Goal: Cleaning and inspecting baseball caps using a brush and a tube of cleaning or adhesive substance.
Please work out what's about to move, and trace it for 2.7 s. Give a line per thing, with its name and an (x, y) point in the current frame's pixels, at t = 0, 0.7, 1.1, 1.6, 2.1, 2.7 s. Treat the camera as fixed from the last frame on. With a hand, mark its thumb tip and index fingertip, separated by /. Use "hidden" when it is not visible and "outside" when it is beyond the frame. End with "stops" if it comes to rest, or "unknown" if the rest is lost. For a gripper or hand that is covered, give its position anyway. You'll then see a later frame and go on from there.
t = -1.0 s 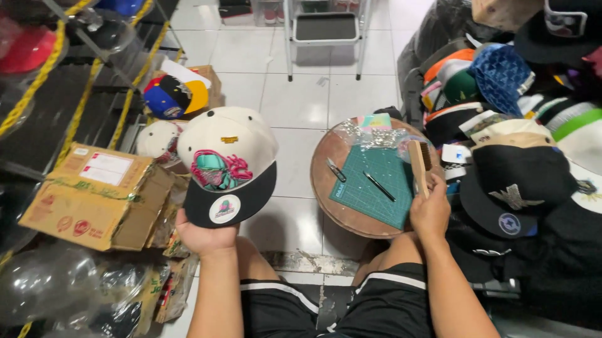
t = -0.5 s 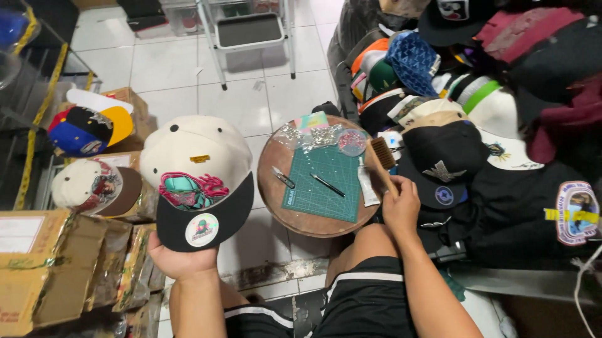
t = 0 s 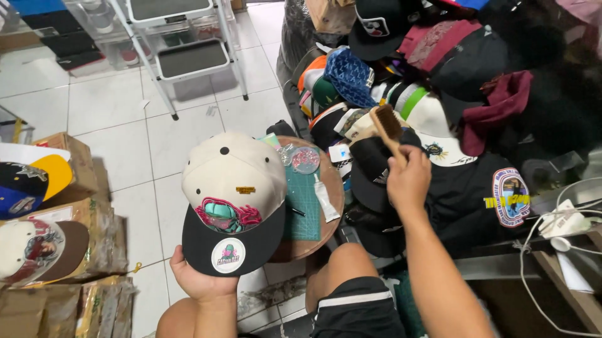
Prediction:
cream cap with black brim and pink-teal embroidery: (233, 200) (247, 187) (196, 189) (67, 270) outside outside
wooden-handled brush: (389, 134) (405, 125) (417, 140) hidden hidden hidden
left hand: (182, 243)/(191, 220) (200, 229)/(208, 209) (150, 263)/(156, 229) outside/(28, 309) outside outside
right hand: (394, 161)/(401, 151) (399, 136)/(411, 125) (358, 186)/(363, 170) (276, 291)/(272, 282) (243, 318)/(240, 308) (205, 334)/(200, 326)

